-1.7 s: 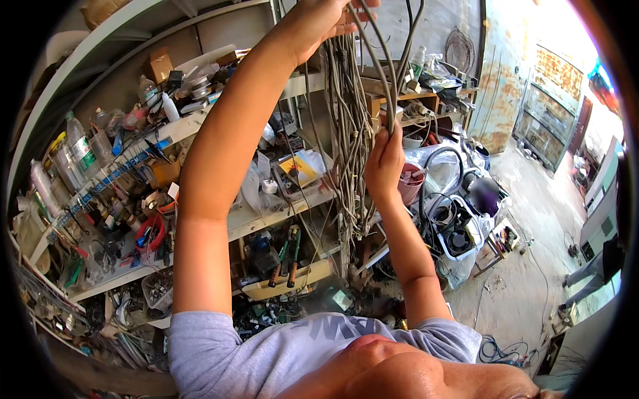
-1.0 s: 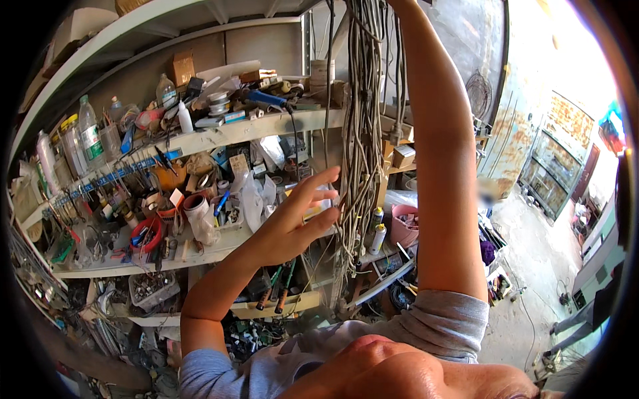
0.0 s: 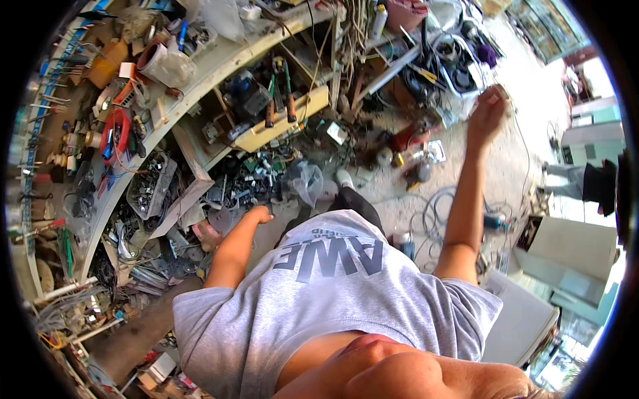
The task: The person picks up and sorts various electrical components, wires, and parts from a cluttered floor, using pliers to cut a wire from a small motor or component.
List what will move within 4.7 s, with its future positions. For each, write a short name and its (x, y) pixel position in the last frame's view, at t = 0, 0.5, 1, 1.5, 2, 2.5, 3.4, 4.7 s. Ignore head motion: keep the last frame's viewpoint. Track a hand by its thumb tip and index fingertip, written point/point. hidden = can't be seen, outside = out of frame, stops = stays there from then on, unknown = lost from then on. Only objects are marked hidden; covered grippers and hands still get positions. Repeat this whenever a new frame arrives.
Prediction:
clear plastic bag: (305, 183) (305, 183) (305, 183) (305, 183) (305, 183) (305, 183) (309, 182) (297, 161)
left hand: (278, 216)/(271, 216) (290, 251)/(296, 247) (301, 265)/(304, 265) (285, 296)/(288, 300) (269, 293)/(267, 296) (333, 239)/(336, 232) (336, 198)/(338, 192) (292, 173)/(295, 172)
right hand: (486, 96)/(491, 87) (380, 247)/(381, 242) (368, 269)/(366, 270) (361, 279)/(356, 281) (325, 288)/(325, 293) (310, 189)/(310, 185) (313, 164)/(315, 159) (327, 147)/(321, 149)

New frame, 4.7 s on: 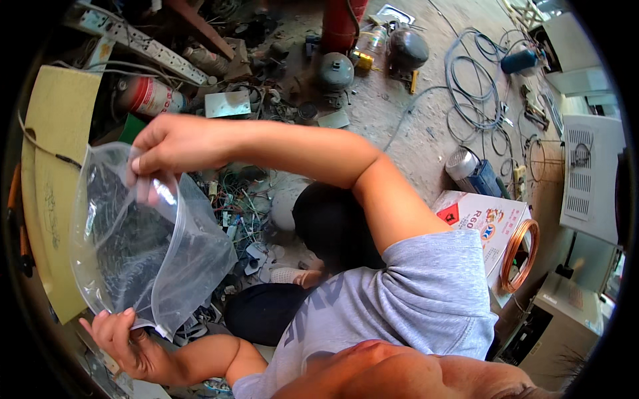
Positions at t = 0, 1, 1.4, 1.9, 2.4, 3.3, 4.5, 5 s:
clear plastic bag: (150, 244) (423, 116) (392, 137) (409, 112) stops
left hand: (128, 319)/(127, 313) (371, 80)/(379, 82) (352, 143)/(362, 138) (316, 239)/(316, 219) (284, 240)/(279, 227) (285, 254)/(277, 243) stops
right hand: (137, 165)/(137, 182) (451, 140)/(452, 147) (379, 100)/(389, 104) (317, 58)/(319, 57) (278, 69)/(274, 62) (258, 75)/(261, 64) (282, 55)/(279, 48) (278, 62)/(268, 66)

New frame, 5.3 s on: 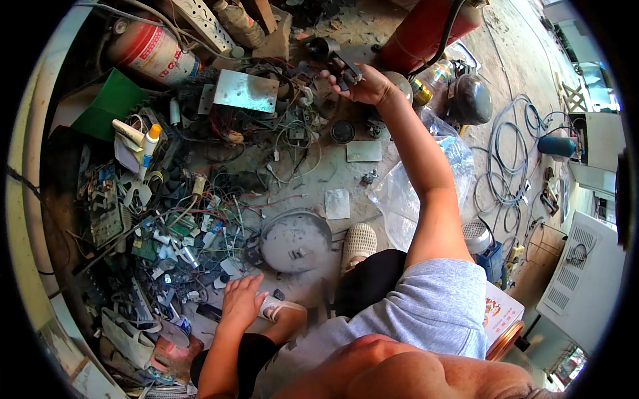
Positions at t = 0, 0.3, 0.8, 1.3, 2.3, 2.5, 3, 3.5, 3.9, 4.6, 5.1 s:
small black electrical component: (345, 73) (330, 71) hidden hidden hidden hidden hidden hidden hidden hidden hidden
fan with silver metal bracket: (246, 92) (246, 92) (246, 92) (246, 92) (245, 71) (259, 68) (288, 66) (286, 80) (262, 79) (214, 120) (195, 98)
bundle of red wires: (224, 124) (224, 124) (224, 124) (224, 124) (224, 124) (224, 124) (226, 108) (201, 109) (147, 244) (165, 300) (158, 303)
left hand: (265, 294)/(260, 276) (265, 298)/(259, 281) (267, 301)/(260, 284) (269, 296)/(263, 278) (270, 300)/(263, 283) (252, 264)/(249, 248) (251, 85)/(236, 83) (172, 86)/(179, 86) (124, 245)/(128, 235) (141, 306)/(151, 292) (161, 302)/(163, 295)
right hand: (342, 59)/(323, 65) (331, 68)/(328, 71) (293, 54)/(294, 52) (316, 72)/(315, 67) (255, 81)/(265, 55) (280, 60)/(276, 49) (312, 67)/(298, 54) (306, 91)/(304, 82) (282, 84)/(285, 72) (259, 118)/(263, 76) (244, 82)/(244, 49)

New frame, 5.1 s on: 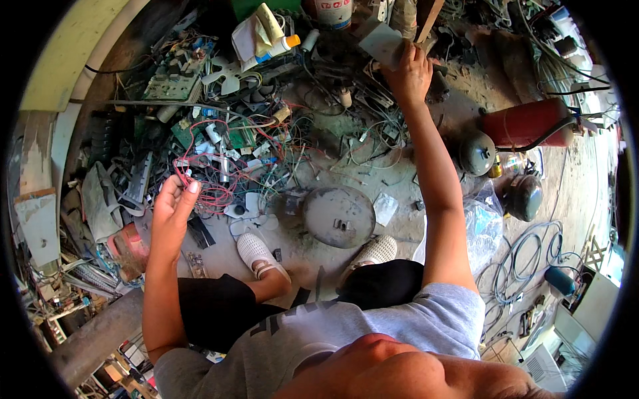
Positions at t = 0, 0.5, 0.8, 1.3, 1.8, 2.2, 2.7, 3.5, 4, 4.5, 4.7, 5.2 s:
fan with silver metal bracket: (380, 45) (384, 54) (389, 52) (390, 68) stops
bundle of red wires: (212, 178) (205, 180) (203, 180) (200, 182) (201, 198) (200, 182) (202, 181) (208, 183) (210, 180) (220, 176) (213, 171) (211, 164)
short black wire: hidden hidden hidden hidden (323, 27) (328, 24) (334, 36) (272, 82) (244, 121) (237, 136) stops
small white cylindrical capacitor: (310, 40) (310, 40) (310, 40) (310, 40) (309, 44) (309, 75) (277, 102) stops
left hand: (193, 184)/(196, 180) (187, 186)/(191, 183) (185, 187)/(189, 184) (180, 195)/(184, 190) (185, 203)/(189, 200) (186, 191)/(189, 188) (188, 196)/(190, 192) (194, 174)/(199, 172) (202, 164)/(209, 157) (210, 164)/(216, 154) (211, 164)/(213, 155) (217, 168)/(217, 157)
right hand: (387, 63)/(408, 41) (384, 79)/(409, 53) (386, 75)/(411, 52) (332, 47)/(331, 43) (336, 27)/(335, 22) (347, 17)/(350, 14) (348, 27)/(351, 29) (301, 87)/(292, 84) (287, 121)/(279, 120) (276, 152)/(270, 150) (273, 157)/(265, 155) (275, 152)/(262, 141)

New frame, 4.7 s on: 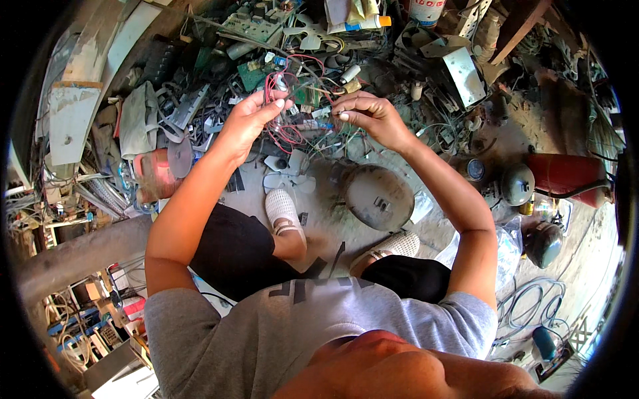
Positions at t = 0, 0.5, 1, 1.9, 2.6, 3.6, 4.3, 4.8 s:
bundle of red wires: (288, 106) (289, 98) (293, 94) (314, 131) (319, 125) (311, 149) (321, 146) (338, 116)
short black wire: (310, 85) (311, 88) (312, 91) (329, 94) (330, 92) hidden hidden hidden
left hand: (282, 102)/(285, 96) (286, 107)/(289, 99) (287, 113)/(288, 106) (302, 133)/(304, 134) (303, 125)/(294, 134) (290, 111)/(282, 142) (299, 118)/(288, 150) (294, 120)/(291, 158)
right hand: (343, 117)/(336, 112) (343, 114)/(333, 100) (339, 115)/(330, 109) (357, 94)/(334, 105) (332, 103)/(326, 105) (310, 126)/(304, 148) (316, 140)/(309, 152) (322, 141)/(312, 153)

